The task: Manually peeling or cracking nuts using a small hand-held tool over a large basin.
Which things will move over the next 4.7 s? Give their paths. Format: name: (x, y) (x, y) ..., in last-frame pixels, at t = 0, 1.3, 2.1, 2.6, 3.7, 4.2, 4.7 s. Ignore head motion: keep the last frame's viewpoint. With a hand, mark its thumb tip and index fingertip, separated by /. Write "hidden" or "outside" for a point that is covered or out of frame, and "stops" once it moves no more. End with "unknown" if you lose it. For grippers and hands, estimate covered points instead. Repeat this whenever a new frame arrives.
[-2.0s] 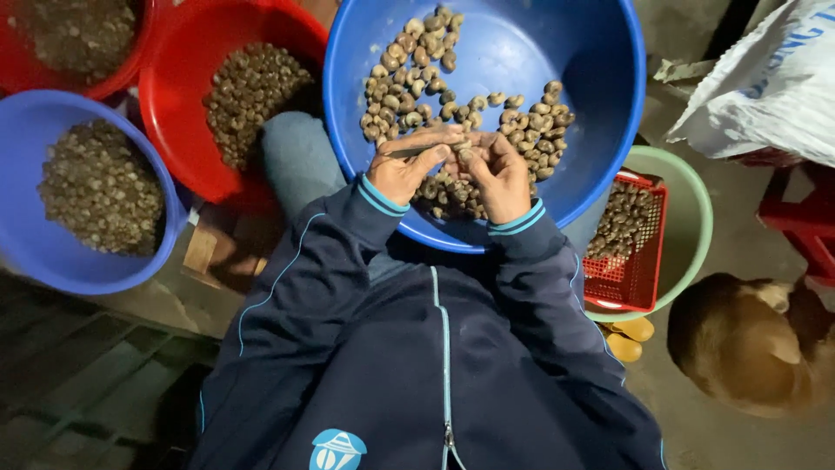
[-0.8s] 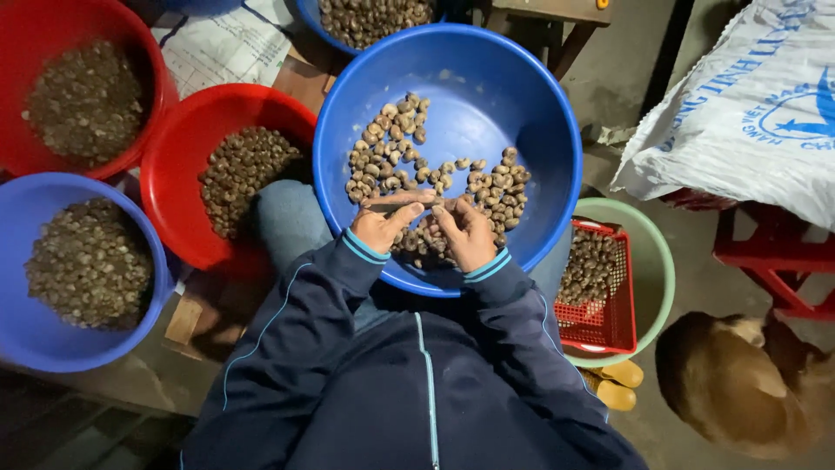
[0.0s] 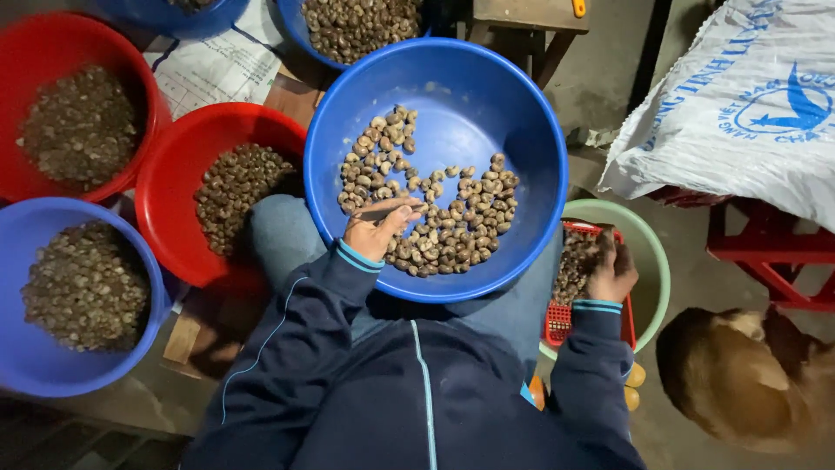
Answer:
small flat metal knife: (381, 213) (348, 168) (360, 170) (380, 194) (377, 191) (380, 195) (378, 186)
left hand: (406, 208)/(416, 201) (366, 154)/(363, 140) (378, 161)/(381, 149) (404, 181)/(413, 165) (407, 181)/(416, 171) (408, 193)/(416, 183) (401, 181)/(406, 171)
right hand: (608, 231)/(606, 238) (400, 149)/(392, 134) (415, 163)/(413, 154) (425, 176)/(417, 183) (431, 184)/(420, 172) (427, 188)/(418, 169) (425, 191)/(425, 175)

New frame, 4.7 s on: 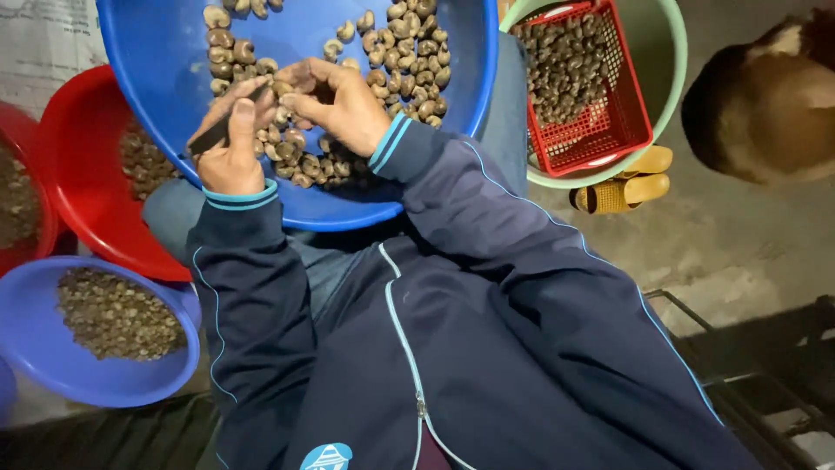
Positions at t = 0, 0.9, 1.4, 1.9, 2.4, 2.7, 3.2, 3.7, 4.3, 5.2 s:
small flat metal knife: (222, 127) (204, 128) (213, 114) (230, 111) (240, 102) (240, 104) (252, 104) (249, 117) (218, 137) (218, 133)
brown cashew nut: hidden hidden hidden hidden hidden hidden (298, 76) (289, 90) (274, 97) (410, 52)
left hand: (245, 105)/(248, 88) (215, 109)/(214, 83) (227, 95)/(232, 77) (232, 89)/(241, 75) (244, 84)/(244, 61) (220, 74)/(248, 59) (266, 91)/(267, 70) (268, 97)/(273, 82) (240, 114)/(241, 96) (235, 110)/(249, 93)
right hand: (288, 101)/(278, 80) (485, 54)/(477, 33) (289, 93)/(274, 70) (308, 88)/(308, 68) (322, 82)/(324, 73) (332, 104)/(326, 86) (291, 75)/(283, 60) (282, 91)/(269, 76) (279, 101)/(259, 80) (402, 62)/(405, 19)

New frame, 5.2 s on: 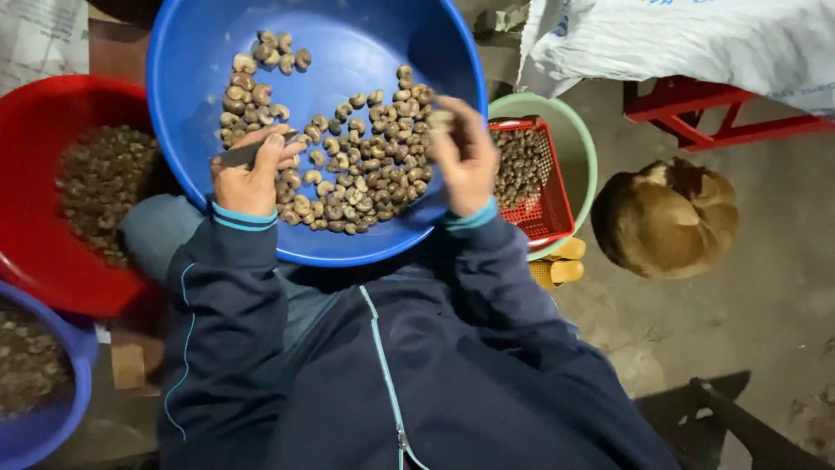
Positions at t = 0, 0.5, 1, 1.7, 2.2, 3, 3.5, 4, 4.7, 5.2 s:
small flat metal knife: (248, 154) (225, 148) (185, 131) (196, 131) (228, 138) (236, 146) (235, 148) (243, 151) (230, 153) (317, 250)
left hand: (273, 137)/(286, 126) (256, 133)/(263, 121) (207, 111)/(230, 110) (219, 117)/(218, 107) (257, 124)/(258, 110) (271, 131)/(271, 114) (272, 134)/(272, 116) (281, 140)/(283, 125) (258, 137)/(262, 120) (329, 221)/(325, 205)
right hand: (432, 129)/(441, 99) (538, 162)/(559, 144) (350, 134)/(338, 111) (276, 163)/(251, 131) (293, 137)/(283, 127) (303, 126)/(292, 104) (306, 126)/(295, 105) (308, 134)/(302, 107) (527, 145)/(526, 148) (529, 168)/(534, 163)

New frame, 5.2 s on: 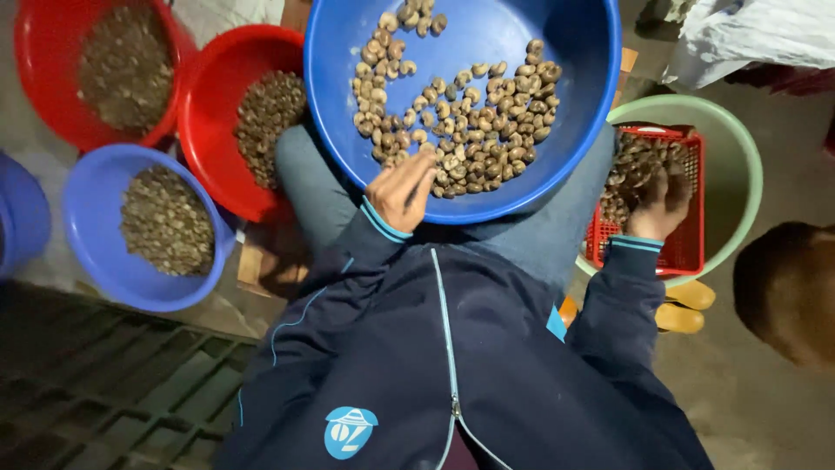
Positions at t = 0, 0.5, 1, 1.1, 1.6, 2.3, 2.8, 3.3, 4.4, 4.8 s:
small flat metal knife: (412, 196) (439, 202) (416, 107) (413, 92) (410, 117) (408, 120) (408, 120) (409, 120) (402, 115) (403, 114)
left hand: (431, 171)/(432, 155) (444, 196)/(453, 163) (433, 99)/(436, 83) (433, 82)/(438, 68) (429, 100)/(438, 83) (437, 108)/(447, 94) (435, 108)/(445, 94) (436, 109)/(447, 92) (428, 107)/(436, 96) (427, 104)/(436, 94)
right hand: (661, 173)/(670, 168) (553, 87)/(563, 66) (483, 110)/(482, 84) (482, 109)/(482, 85) (466, 115)/(469, 95) (455, 113)/(451, 81) (458, 116)/(454, 83) (454, 120)/(456, 88) (646, 95)/(652, 80) (607, 86)/(622, 60)

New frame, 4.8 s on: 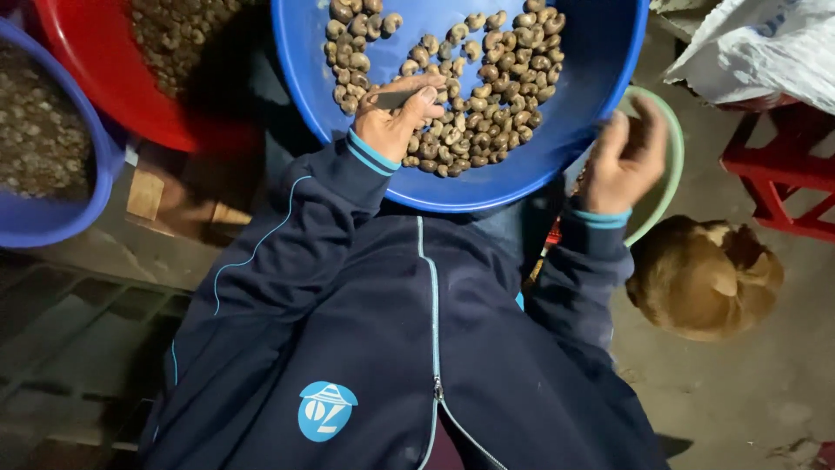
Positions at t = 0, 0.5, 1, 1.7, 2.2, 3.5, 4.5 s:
brown cashew nut: hidden hidden (455, 93) (451, 109) (451, 107) (454, 110) (451, 116)
left hand: (428, 95)/(439, 83) (425, 100)/(436, 90) (421, 94)/(432, 82) (435, 108)/(443, 95) (433, 106)/(442, 94) (439, 116)/(446, 103) (435, 114)/(444, 100)
right hand: (616, 119)/(638, 97) (485, 69)/(491, 34) (459, 97)/(455, 86) (447, 120)/(453, 92) (447, 125)/(456, 90) (448, 123)/(456, 89) (449, 126)/(457, 106)

